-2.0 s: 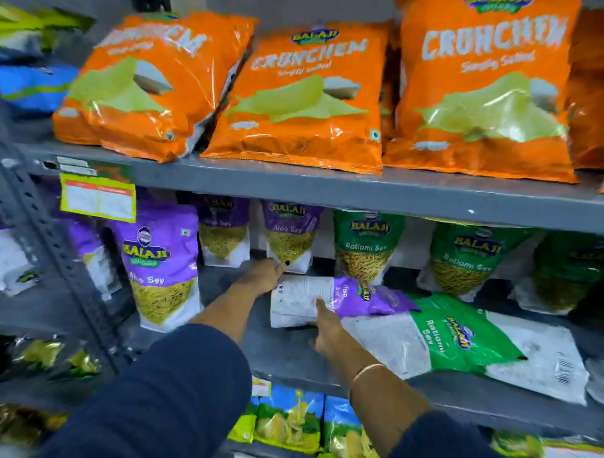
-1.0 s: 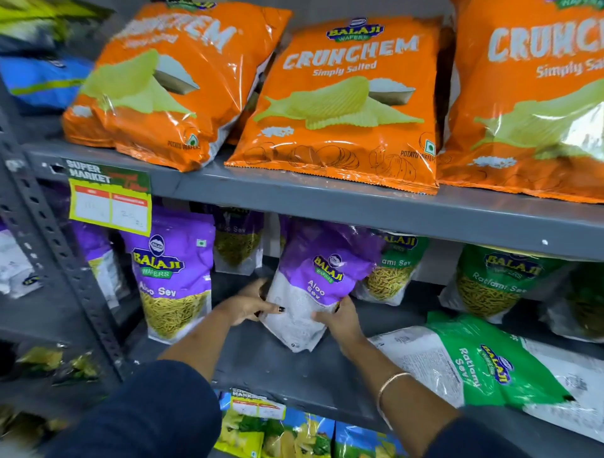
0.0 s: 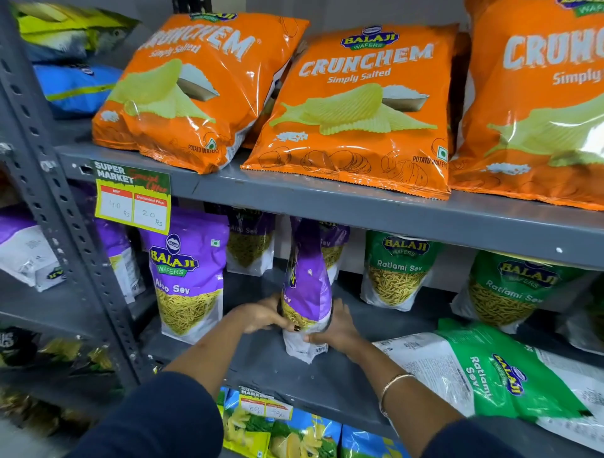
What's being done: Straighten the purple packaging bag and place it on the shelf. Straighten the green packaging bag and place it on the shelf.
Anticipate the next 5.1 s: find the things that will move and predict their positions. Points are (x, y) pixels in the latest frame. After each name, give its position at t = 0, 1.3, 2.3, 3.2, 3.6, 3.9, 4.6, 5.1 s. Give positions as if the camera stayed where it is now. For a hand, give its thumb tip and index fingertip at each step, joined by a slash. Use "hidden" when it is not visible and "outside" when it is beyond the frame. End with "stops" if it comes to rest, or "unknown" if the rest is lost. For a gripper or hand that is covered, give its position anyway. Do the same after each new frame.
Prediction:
green Ratlami Sev pouch: (472, 374) (452, 379) (428, 318) (414, 335) (421, 338) (425, 332) stops
green Ratlami Sev pouch: (562, 389) (562, 389) (562, 389) (562, 389) (562, 389) (562, 389) (564, 389) (602, 408)
left hand: (293, 333)/(295, 301) (418, 348)/(392, 345) (382, 346)/(386, 317) (389, 368)/(392, 332) (415, 387)/(390, 350) (396, 367)/(397, 335) (541, 404)/(492, 419) (549, 391)/(554, 398)
right hand: (303, 340)/(323, 305) (466, 363)/(493, 418) (426, 338)/(462, 336) (433, 385)/(434, 344) (434, 394)/(443, 346) (450, 386)/(440, 354) (558, 355)/(557, 357) (548, 379)/(541, 364)

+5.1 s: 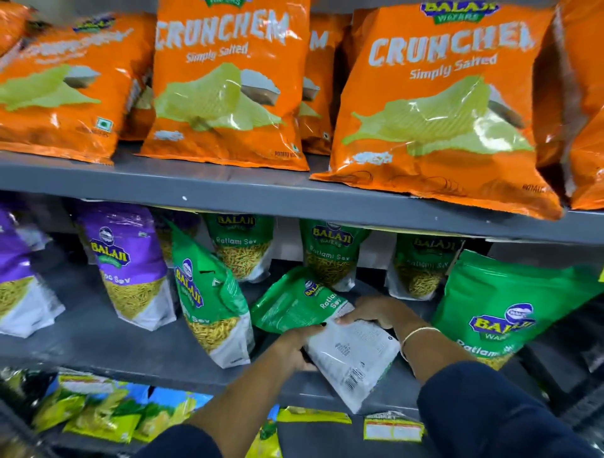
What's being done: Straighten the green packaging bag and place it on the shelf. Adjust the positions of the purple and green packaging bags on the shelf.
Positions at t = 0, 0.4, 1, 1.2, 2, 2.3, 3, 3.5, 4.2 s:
green Ratlami Sev pouch: (327, 332) (321, 292) (317, 294) (323, 292) (356, 290) (356, 291) (341, 309) (343, 309) (348, 307)
left hand: (326, 329)/(324, 334) (318, 309)/(308, 281) (303, 306)/(297, 282) (325, 316)/(309, 279) (343, 308)/(329, 281) (338, 325)/(331, 287) (326, 342)/(316, 314) (310, 356)/(301, 332) (202, 342)/(205, 300)
right hand: (335, 321)/(348, 312) (345, 313)/(343, 295) (333, 345)/(344, 313) (323, 344)/(344, 305) (366, 325)/(381, 298) (359, 330)/(375, 299) (366, 299)/(365, 287) (367, 390)/(389, 380) (218, 354)/(249, 315)

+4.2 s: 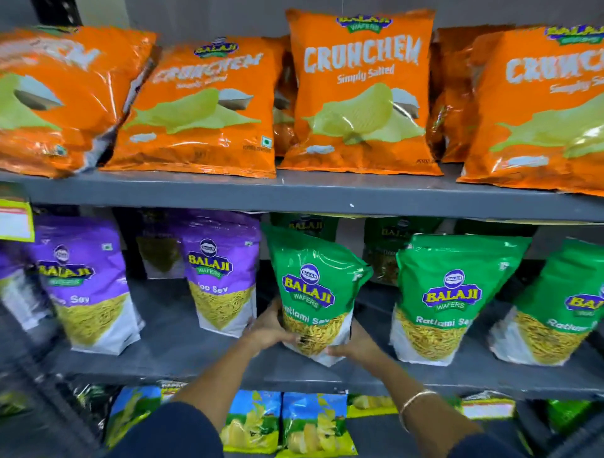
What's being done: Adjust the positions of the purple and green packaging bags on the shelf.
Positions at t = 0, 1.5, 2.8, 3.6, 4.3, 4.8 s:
purple Aloo Sev pouch: (221, 273) (221, 273) (221, 273) (221, 273) (203, 284) (197, 287)
left hand: (302, 343)/(289, 304) (208, 336)/(198, 328) (199, 341)/(174, 334) (298, 343)/(279, 304) (181, 331)/(161, 307) (184, 347)/(159, 326)
right hand: (322, 353)/(335, 315) (253, 371)/(266, 370) (248, 354)/(259, 355) (312, 344)/(330, 317) (214, 341)/(240, 305) (214, 338)/(239, 319)

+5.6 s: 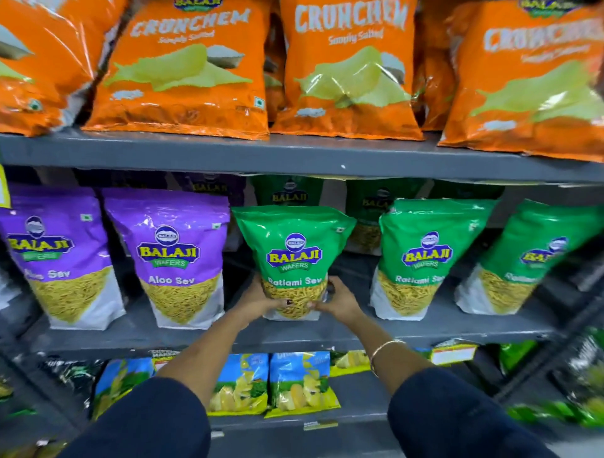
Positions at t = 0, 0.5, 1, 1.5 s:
green Ratlami Sev pouch: (422, 257) (422, 257) (410, 258) (415, 257)
left hand: (288, 306)/(267, 277) (382, 305)/(350, 274) (413, 300)/(369, 267) (403, 299)/(360, 268)
right hand: (306, 304)/(322, 282) (433, 318)/(438, 301) (428, 221)/(447, 212) (415, 219)/(416, 193)

